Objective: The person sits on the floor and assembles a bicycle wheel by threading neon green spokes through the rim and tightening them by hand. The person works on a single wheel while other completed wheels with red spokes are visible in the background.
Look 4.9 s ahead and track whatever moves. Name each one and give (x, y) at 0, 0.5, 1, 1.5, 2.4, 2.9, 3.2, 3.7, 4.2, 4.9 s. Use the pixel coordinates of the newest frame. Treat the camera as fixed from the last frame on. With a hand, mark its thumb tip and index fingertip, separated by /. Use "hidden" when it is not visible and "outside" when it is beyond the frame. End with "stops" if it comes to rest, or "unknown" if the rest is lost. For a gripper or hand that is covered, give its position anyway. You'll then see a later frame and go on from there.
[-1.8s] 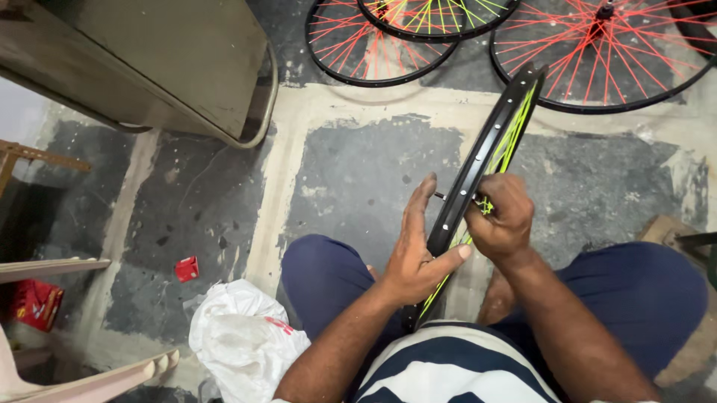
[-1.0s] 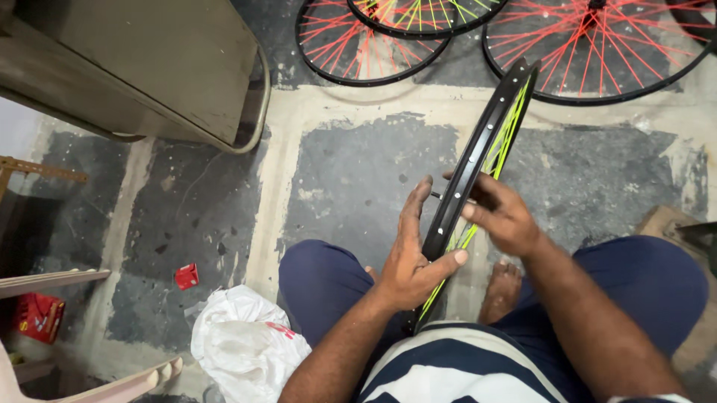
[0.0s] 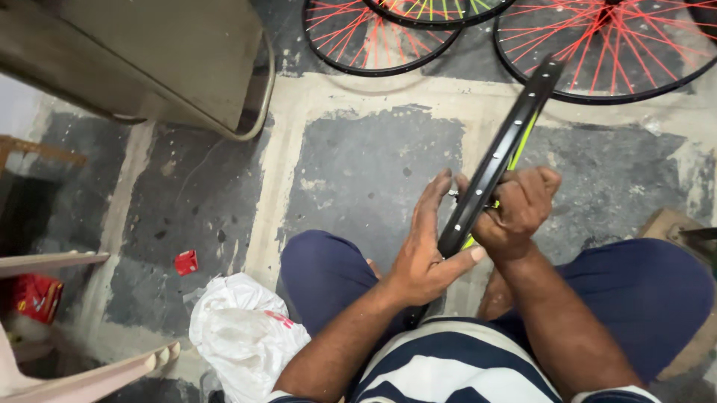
small metal spoke wrench: hidden hidden hidden hidden (480, 184) (482, 182) (478, 198) hidden hidden hidden
left hand: (476, 254)/(438, 182) (480, 260)/(446, 185) (475, 259)/(439, 186) (474, 256)/(437, 185) (483, 225)/(443, 151) (460, 234)/(445, 164) (453, 257)/(441, 187) (454, 257)/(424, 187) (457, 257)/(428, 184) (462, 262)/(433, 187)
right hand: (457, 183)/(480, 192) (498, 209)/(472, 184) (465, 206)/(462, 187) (460, 214)/(452, 186) (468, 195)/(481, 180) (484, 204)/(489, 188) (483, 194)/(470, 188) (466, 216)/(470, 198) (461, 205)/(464, 184) (457, 209)/(466, 191)

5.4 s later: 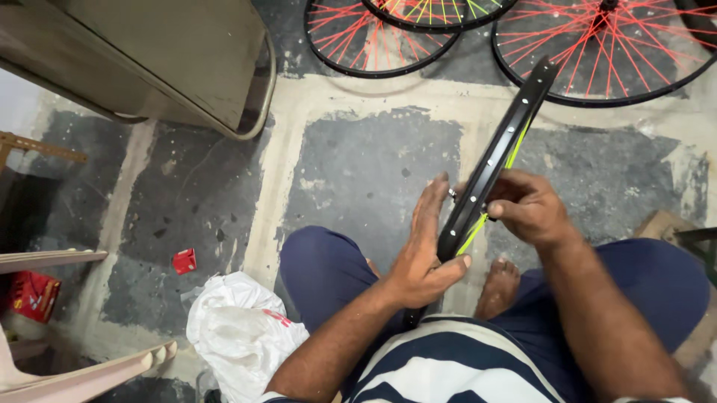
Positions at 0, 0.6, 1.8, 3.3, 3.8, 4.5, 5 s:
left hand: (464, 260)/(439, 184) (459, 257)/(436, 184) (459, 253)/(432, 180) (460, 255)/(431, 183) (481, 219)/(445, 149) (457, 259)/(453, 188) (461, 257)/(442, 190)
right hand: (491, 213)/(473, 188) (461, 213)/(447, 192) (463, 200)/(479, 192) (481, 193)/(458, 178) (466, 211)/(482, 182) (485, 212)/(482, 198) (469, 210)/(476, 194)

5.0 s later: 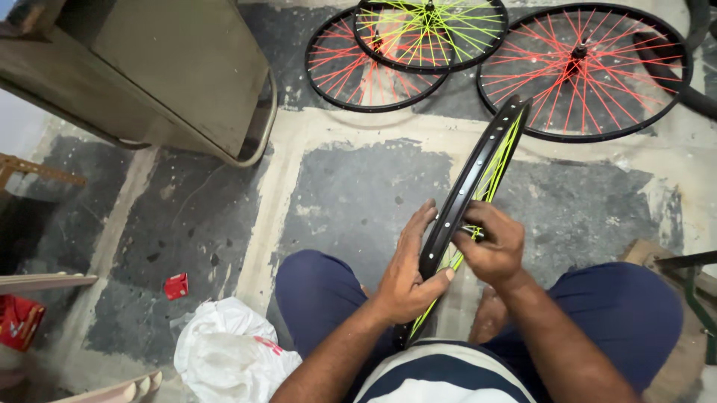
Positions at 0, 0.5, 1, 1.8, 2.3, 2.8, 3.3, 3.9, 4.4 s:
left hand: (449, 274)/(430, 210) (453, 275)/(424, 207) (460, 282)/(437, 210) (460, 279)/(436, 208) (463, 280)/(438, 207) (466, 287)/(443, 215) (463, 283)/(439, 212) (463, 278)/(439, 210) (459, 278)/(434, 209)
right hand: (455, 230)/(462, 215) (467, 239)/(458, 216) (440, 227)/(437, 209) (468, 241)/(468, 223) (452, 231)/(461, 211) (457, 239)/(447, 217) (467, 233)/(470, 222) (455, 230)/(469, 223) (457, 238)/(448, 210)

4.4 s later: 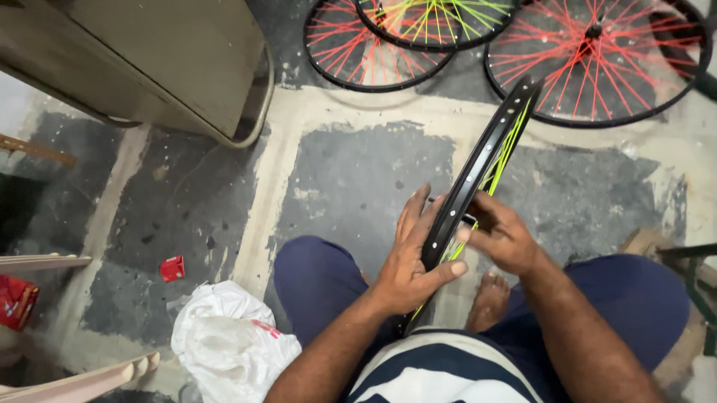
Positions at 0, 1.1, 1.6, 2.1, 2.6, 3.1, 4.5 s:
right hand: (462, 228)/(453, 198) (459, 220)/(442, 197) (452, 220)/(469, 210) (472, 215)/(457, 201) (462, 227)/(464, 202) (471, 215)/(458, 198) (471, 218)/(461, 201)

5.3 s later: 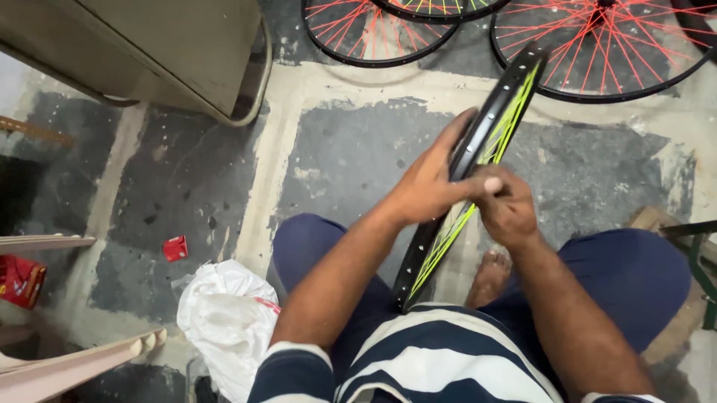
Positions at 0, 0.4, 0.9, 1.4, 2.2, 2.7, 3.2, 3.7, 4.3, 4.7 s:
left hand: (489, 186)/(466, 110) (447, 245)/(446, 171) (451, 252)/(442, 177) (452, 256)/(437, 179) (451, 257)/(433, 182) (453, 257)/(433, 184) (454, 253)/(432, 179) stops
right hand: (473, 189)/(471, 183) (480, 202)/(481, 188) (457, 191)/(475, 192) (472, 213)/(463, 185) (471, 218)/(453, 191) (476, 213)/(474, 195) (458, 203)/(473, 189) (445, 193)/(449, 178) (477, 213)/(458, 186) (465, 209)/(467, 187)

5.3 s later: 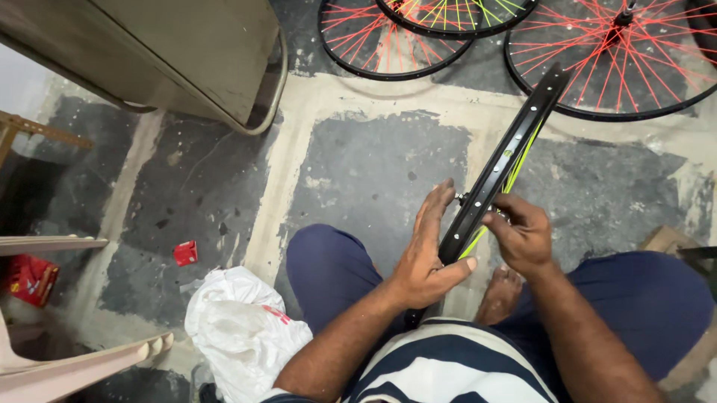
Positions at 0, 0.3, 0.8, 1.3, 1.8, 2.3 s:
black bicycle wheel with neon green spokes: (482, 204) (486, 205) (483, 205) (485, 206) (485, 196) (476, 190)
left hand: (470, 261)/(445, 189) (472, 265)/(449, 192) (471, 265)/(448, 191) (468, 267)/(446, 192) (468, 249)/(460, 210) (510, 211)/(489, 177)
right hand: (483, 214)/(484, 197) (486, 219)/(476, 192) (482, 215)/(482, 200) (474, 226)/(472, 200) (506, 179)/(496, 178) (529, 166)/(532, 176)

